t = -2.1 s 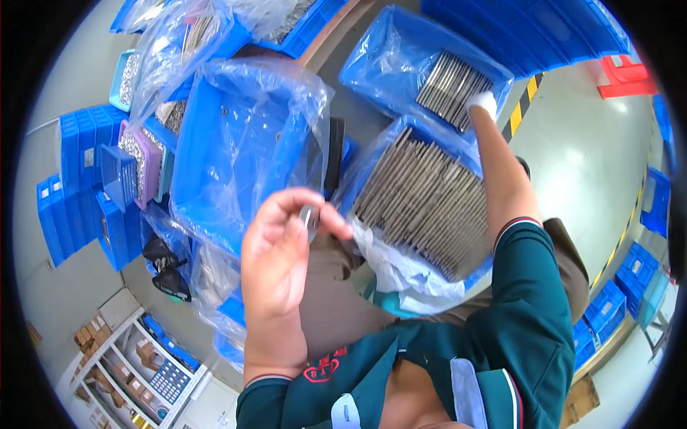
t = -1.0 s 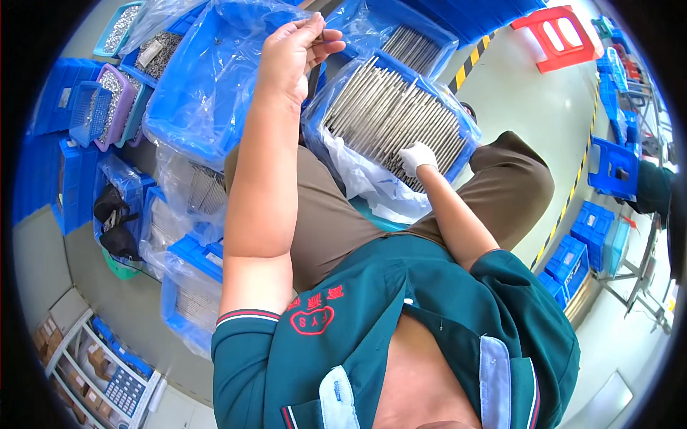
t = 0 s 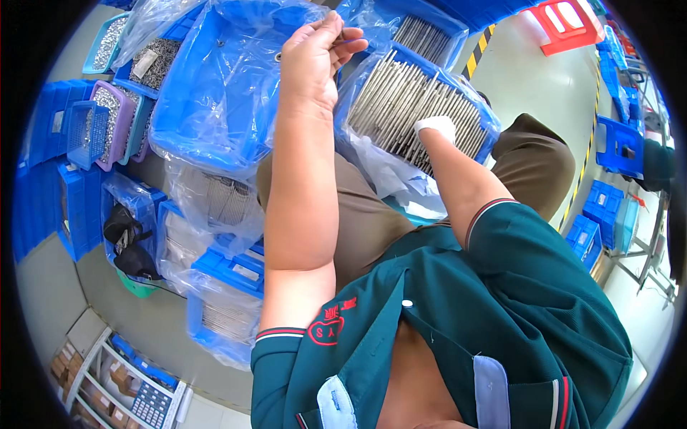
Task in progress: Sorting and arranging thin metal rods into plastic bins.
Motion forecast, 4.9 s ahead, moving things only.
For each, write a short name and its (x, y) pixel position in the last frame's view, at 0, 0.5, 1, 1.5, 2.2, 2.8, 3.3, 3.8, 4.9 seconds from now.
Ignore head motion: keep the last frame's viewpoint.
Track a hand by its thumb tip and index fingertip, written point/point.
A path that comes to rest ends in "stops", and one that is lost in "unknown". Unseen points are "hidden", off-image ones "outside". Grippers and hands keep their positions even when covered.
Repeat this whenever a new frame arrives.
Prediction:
bunch of thin metal rods: hidden (447, 109) (444, 129) (509, 48) (471, 57) (467, 73) (476, 70) (485, 71) (482, 113)
small metal ring gauge: (338, 38) hidden hidden hidden (410, 67) hidden hidden hidden hidden
left hand: (334, 16)/(343, 23) (333, 6)/(346, 12) (345, 10)/(354, 19) (417, 55)/(449, 59) (412, 51)/(419, 46) (460, 46)/(456, 53) (458, 48)/(454, 65) outside/(346, 6) outside
right hand: (425, 125)/(437, 126) (442, 122)/(448, 127) (434, 125)/(438, 134) (504, 45)/(498, 56) (474, 93)/(469, 99) (476, 104)/(466, 119) (476, 99)/(467, 105) (491, 96)/(487, 108) (511, 148)/(494, 166)

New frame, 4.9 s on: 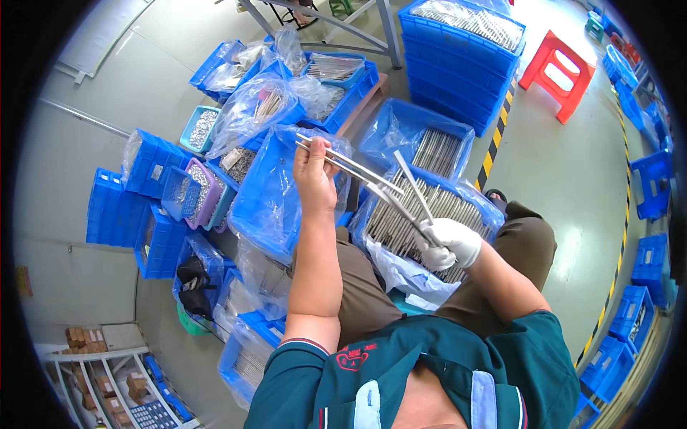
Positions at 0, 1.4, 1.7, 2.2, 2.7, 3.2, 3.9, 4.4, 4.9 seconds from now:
bunch of thin metal rods: (406, 209) (439, 185) (425, 224) (392, 247) (418, 176) (424, 173) (424, 177) (419, 185) (421, 185)
small metal ring gauge: hidden hidden hidden hidden (356, 184) (371, 179) (377, 184) (364, 184) (369, 180)
left hand: (315, 139)/(324, 143) (401, 184)/(421, 185) (387, 188)/(388, 198) (390, 178)/(394, 187) (354, 169)/(356, 167) (363, 163)/(378, 171) (377, 175)/(381, 175) (362, 167)/(367, 171) (371, 177)/(372, 173)
right hand: (434, 230)/(429, 248) (408, 186)/(415, 178) (471, 193)/(446, 203) (408, 274)/(402, 291) (431, 200)/(436, 207) (441, 197)/(447, 193) (438, 201)/(445, 196) (436, 207)/(442, 204) (436, 209)/(442, 206)

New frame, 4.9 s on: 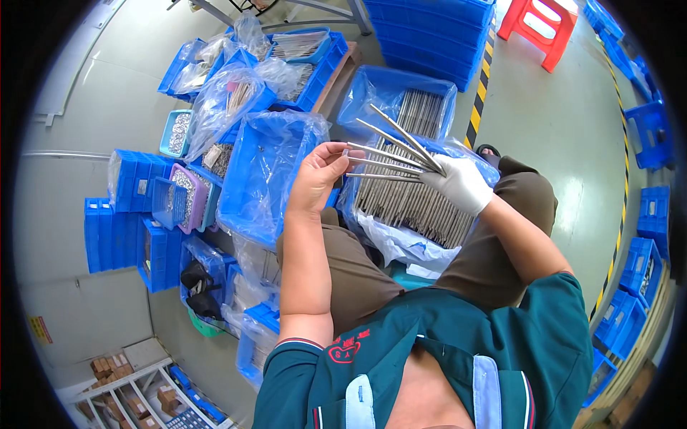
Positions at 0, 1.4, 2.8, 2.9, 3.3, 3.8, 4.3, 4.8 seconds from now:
bunch of thin metal rods: (403, 153) (402, 161) (404, 168) (404, 165) (401, 165) (412, 170) (397, 190) (396, 195)
small metal ring gauge: (346, 157) (355, 157) (361, 170) (361, 166) (362, 161) (271, 160) (347, 163) (346, 168)
left hand: (346, 153)/(348, 148) (357, 161)/(356, 149) (365, 169)/(363, 164) (364, 163)/(363, 161) (362, 157)/(366, 155) (272, 152)/(291, 155) (340, 155)/(351, 150) (341, 164)/(352, 155)
right hand: (423, 177)/(429, 173) (422, 178)/(432, 178) (422, 178)/(431, 180) (419, 176)/(429, 180) (421, 177)/(428, 176) (427, 184)/(433, 181) (416, 196)/(420, 199) (417, 201)/(423, 206)

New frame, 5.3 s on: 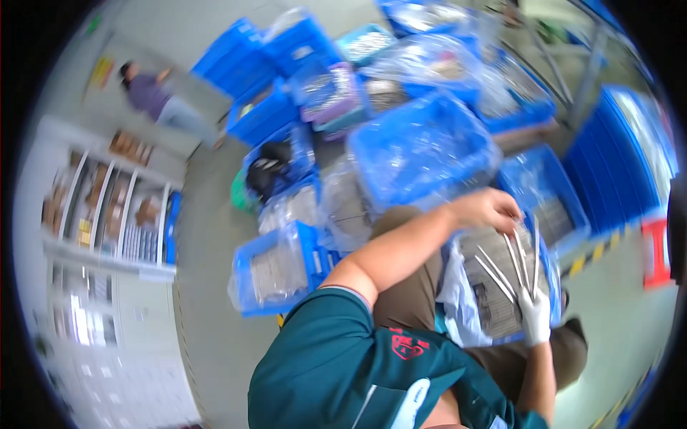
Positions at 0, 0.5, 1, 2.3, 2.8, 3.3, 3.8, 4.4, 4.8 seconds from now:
bunch of thin metal rods: (515, 273) (511, 262) (500, 265) (498, 264) (495, 263) (493, 266) (485, 280) stops
small metal ring gauge: hidden hidden hidden (502, 225) (499, 219) (498, 234) (496, 249) (490, 213) (498, 215)
left hand: (512, 228)/(517, 221) (513, 223)/(506, 223) (508, 229)/(495, 233) (506, 222)/(504, 222) (502, 217)/(504, 213) (506, 243)/(502, 240) (495, 255)/(502, 246) (492, 201)/(496, 207) (497, 212)/(504, 209)
right hand: (521, 290)/(519, 296) (521, 279)/(519, 287) (511, 284)/(521, 292) (505, 276)/(506, 284) (505, 274)/(503, 288) (502, 278)/(500, 284) (498, 285)/(488, 297) (491, 289)/(487, 306) (495, 287)/(487, 306)

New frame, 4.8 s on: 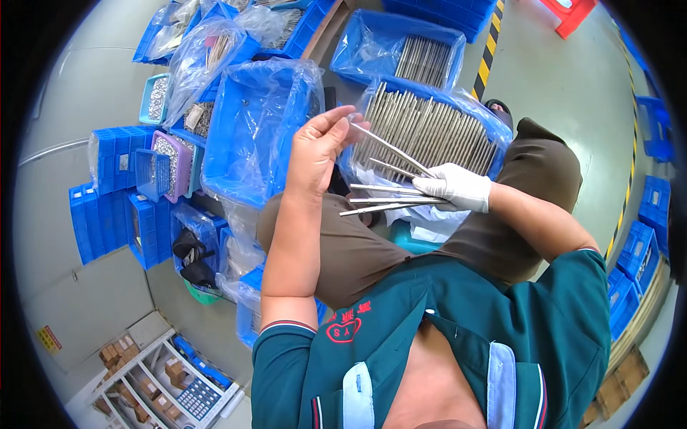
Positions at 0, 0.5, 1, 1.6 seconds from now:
small metal ring gauge: (350, 121) (349, 127) (348, 133) (329, 121)
left hand: (344, 120)/(352, 109) (350, 130)/(348, 114) (347, 138)/(349, 118) (324, 117)/(325, 109)

